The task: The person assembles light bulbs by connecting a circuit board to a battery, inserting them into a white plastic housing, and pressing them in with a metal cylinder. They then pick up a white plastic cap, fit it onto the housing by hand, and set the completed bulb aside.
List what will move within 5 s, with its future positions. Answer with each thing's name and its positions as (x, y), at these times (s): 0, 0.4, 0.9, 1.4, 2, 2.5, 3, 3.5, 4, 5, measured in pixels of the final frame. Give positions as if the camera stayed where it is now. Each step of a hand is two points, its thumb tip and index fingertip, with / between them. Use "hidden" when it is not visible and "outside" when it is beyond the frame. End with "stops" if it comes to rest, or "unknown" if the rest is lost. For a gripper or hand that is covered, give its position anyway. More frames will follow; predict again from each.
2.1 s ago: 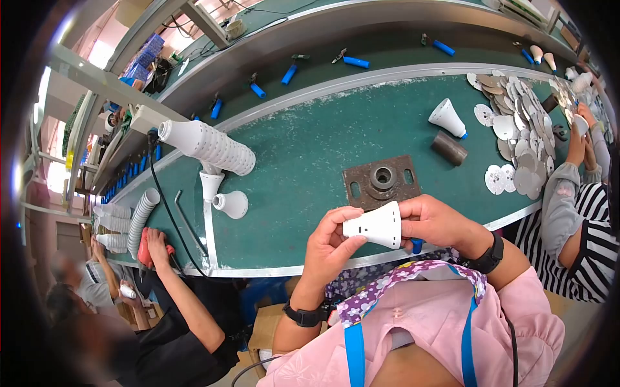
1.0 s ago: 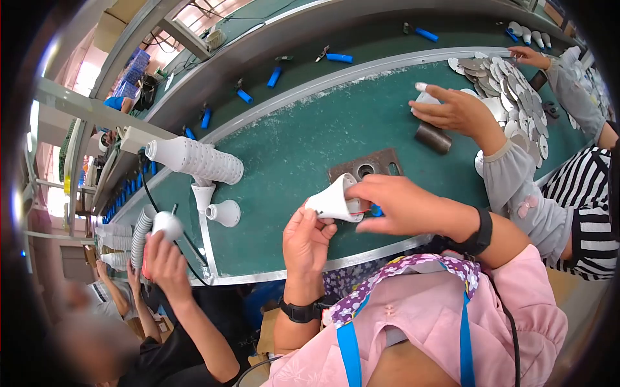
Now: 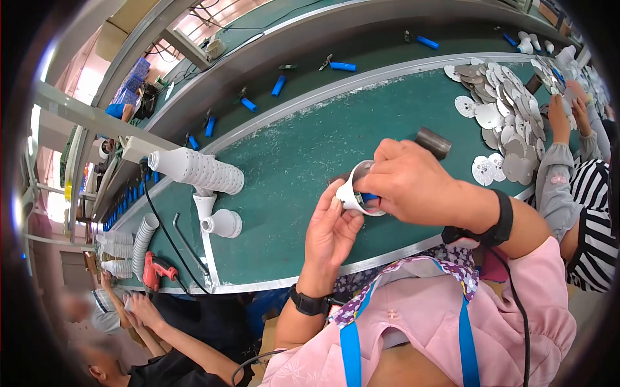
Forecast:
white plastic bulb housing: (358, 189) (363, 184) (358, 189) (361, 190) (367, 178) (365, 178) (368, 176) (365, 181) (433, 104) (462, 109)
dark metal cylinder: (434, 143) (434, 143) (434, 143) (434, 143) (411, 135) (374, 167) (369, 144) (415, 158) (424, 153) (424, 153)
blue battery with circuit board: (369, 197) (362, 181) hidden hidden (367, 181) (366, 185) (367, 179) (365, 183) (418, 125) (447, 117)
blue battery with circuit board: (342, 66) (342, 66) (342, 66) (342, 66) (342, 66) (342, 66) (342, 66) (342, 66) (342, 66) (350, 210)
left hand: (333, 201)/(342, 179) (365, 190)/(357, 167) (367, 194)/(357, 170) (358, 174)/(357, 159) (359, 175)/(358, 160) (345, 172)/(354, 156) (344, 175)/(356, 159) (321, 116)/(320, 114) (346, 66)/(336, 57) (313, 212)/(312, 206)
right hand: (375, 199)/(372, 192) (377, 173)/(371, 164) (373, 177)/(366, 167) (372, 180)/(360, 166) (403, 143)/(397, 96) (382, 178)/(352, 153) (373, 157)/(350, 126) (411, 170)/(408, 131) (436, 93)/(436, 90) (348, 204)/(343, 207)

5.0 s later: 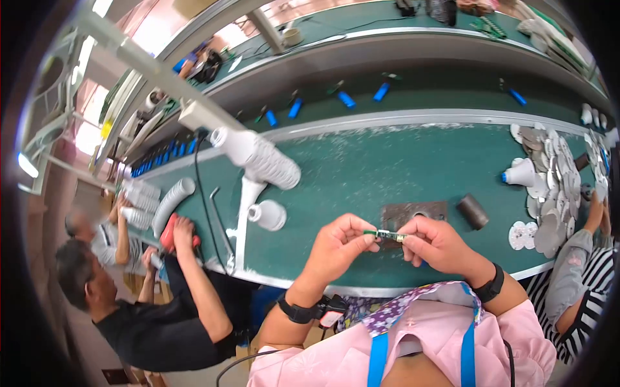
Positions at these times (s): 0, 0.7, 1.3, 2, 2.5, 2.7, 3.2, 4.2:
white plastic bulb housing: (268, 215) (328, 202) (387, 264) (395, 269) (395, 269) (392, 265) (380, 245) (418, 222)
blue battery with circuit board: (407, 247) (438, 261) (426, 287) (426, 292) (424, 289) (418, 288) (412, 261) (420, 233)
left hand: (371, 237)/(371, 231) (315, 215)/(308, 195) (373, 281)/(368, 255) unknown
right hand: (406, 240)/(399, 240) (424, 237)/(420, 242) (400, 265)/(395, 271) (409, 265)/(398, 271) (414, 267)/(398, 270) (403, 275)/(390, 269) (412, 268)/(411, 257) (436, 241)/(434, 233)

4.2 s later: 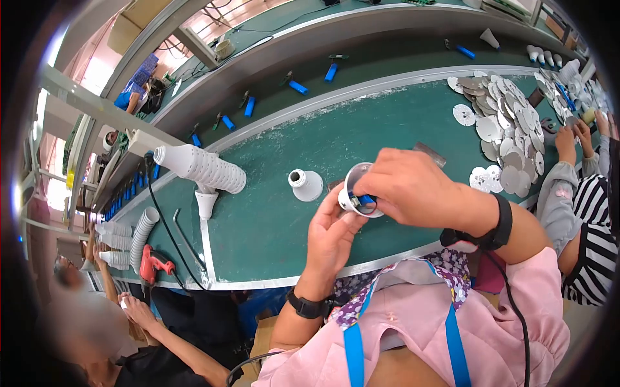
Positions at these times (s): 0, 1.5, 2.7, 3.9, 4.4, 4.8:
white plastic bulb housing: (360, 190) (363, 183) (362, 181) (417, 118) (461, 119) (461, 119)
dark metal cylinder: (431, 155) (431, 155) (367, 177) (425, 163) stops
blue battery with circuit board: (366, 200) (362, 185) (360, 192) (401, 138) (426, 128) (441, 123)
blue battery with circuit board: (331, 72) (331, 72) (331, 72) (331, 72) (361, 69) (369, 189)
left hand: (350, 206)/(348, 179) (356, 183)/(355, 164) (341, 177)/(355, 164) (349, 76)/(335, 70) (354, 71)/(345, 69) (362, 205)/(359, 180)
right hand: (375, 200)/(367, 192) (409, 148)/(399, 119) (369, 181)/(346, 158) (413, 120)/(419, 91) (444, 108)/(448, 97) (374, 131)/(362, 144)

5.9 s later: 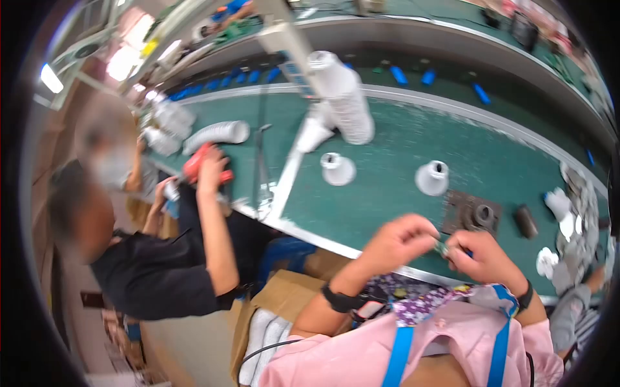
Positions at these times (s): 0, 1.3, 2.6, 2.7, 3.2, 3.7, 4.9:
white plastic bulb housing: (432, 178) (453, 234) (450, 239) (451, 241) (458, 245) (455, 244) (455, 220)
blue battery with circuit board: (443, 250) (498, 265) hidden hidden (493, 278) (495, 273) (496, 236)
left hand: (430, 241)/(433, 227) (451, 241)/(450, 213) (450, 250)/(449, 222) (451, 250)/(449, 223) (458, 255)/(459, 225) (456, 254)/(457, 225) (452, 221)/(456, 213)
right hand: (453, 255)/(449, 255) (486, 236)/(473, 234) (481, 245)/(472, 254) (481, 248)/(472, 253) (488, 246)/(473, 247) (493, 247)/(476, 248) (496, 248)/(506, 242)

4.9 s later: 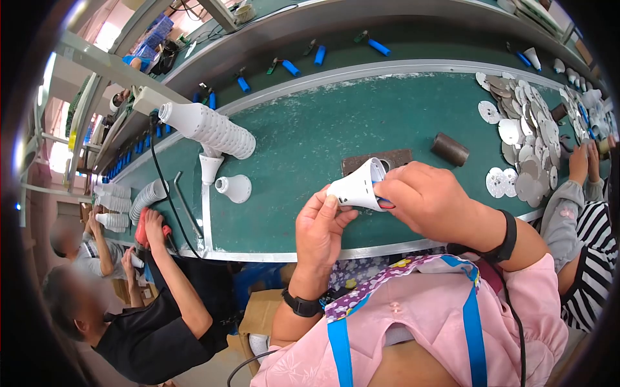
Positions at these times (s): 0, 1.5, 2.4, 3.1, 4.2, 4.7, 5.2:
white plastic bulb housing: (358, 187) (371, 168) (383, 163) (382, 163) (385, 161) (431, 104) (499, 114)
dark metal cylinder: (449, 149) (449, 149) (443, 148) (392, 157) (439, 153) (453, 145) (453, 145)
blue battery with circuit board: (380, 192) hidden (382, 167) (380, 171) (383, 164) (407, 129) (497, 119)
blue battery with circuit board: (379, 46) (379, 46) (379, 46) (379, 46) (379, 46) (379, 46) (433, 19)
left hand: (329, 196)/(336, 184) (383, 188)/(373, 160) (380, 159)/(379, 144) (368, 156)/(377, 143) (330, 128)/(341, 129) (368, 74)/(361, 75) (423, 49)/(407, 39)
right hand: (387, 204)/(391, 194) (393, 166)/(392, 159) (443, 156)/(443, 126) (399, 168)/(380, 136) (439, 167)/(440, 135) (436, 89)/(434, 78) (489, 114)/(510, 89)

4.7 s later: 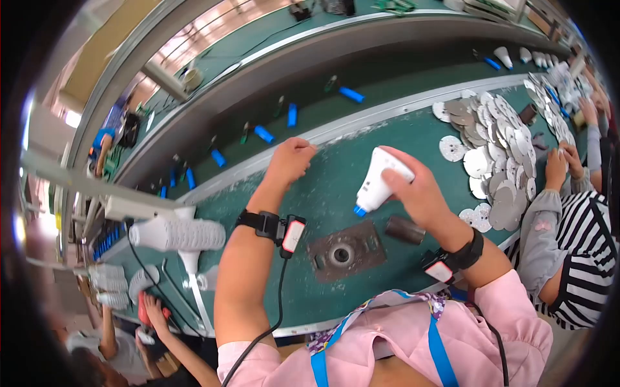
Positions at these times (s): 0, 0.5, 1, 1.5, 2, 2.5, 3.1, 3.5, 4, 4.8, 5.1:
white plastic bulb housing: (382, 179) (461, 155) (439, 156) (435, 177) (461, 169) stops
white plastic bulb housing: (208, 280) (208, 280) (208, 280) (208, 280) (208, 280) (208, 280) (231, 275) (252, 293) (326, 308) (330, 308) (333, 306)
blue battery with circuit board: (360, 210) (460, 159) (438, 159) (437, 181) stops
blue battery with circuit board: (352, 95) (362, 91) (323, 112) (297, 188) (342, 280) (335, 325) (343, 310) (352, 317) (358, 335) stops
left hand: (315, 148)/(309, 147) (371, 94)/(353, 86) (317, 104)/(313, 108) (295, 181)/(286, 183) (350, 274)/(341, 271) (320, 304)/(319, 299) (222, 280)/(206, 271) (244, 309)/(228, 295) (312, 328)/(297, 313) (317, 325)/(304, 308) (319, 323)/(306, 307)
right hand: (382, 174)/(382, 150) (450, 161)/(470, 125) (433, 170)/(441, 133) (431, 193)/(438, 155) (425, 217)/(428, 199) (335, 303)/(332, 306) (340, 299)/(336, 295) (333, 294)/(330, 292) (331, 308)/(331, 314) (339, 310)/(333, 313) (343, 304)/(334, 312)

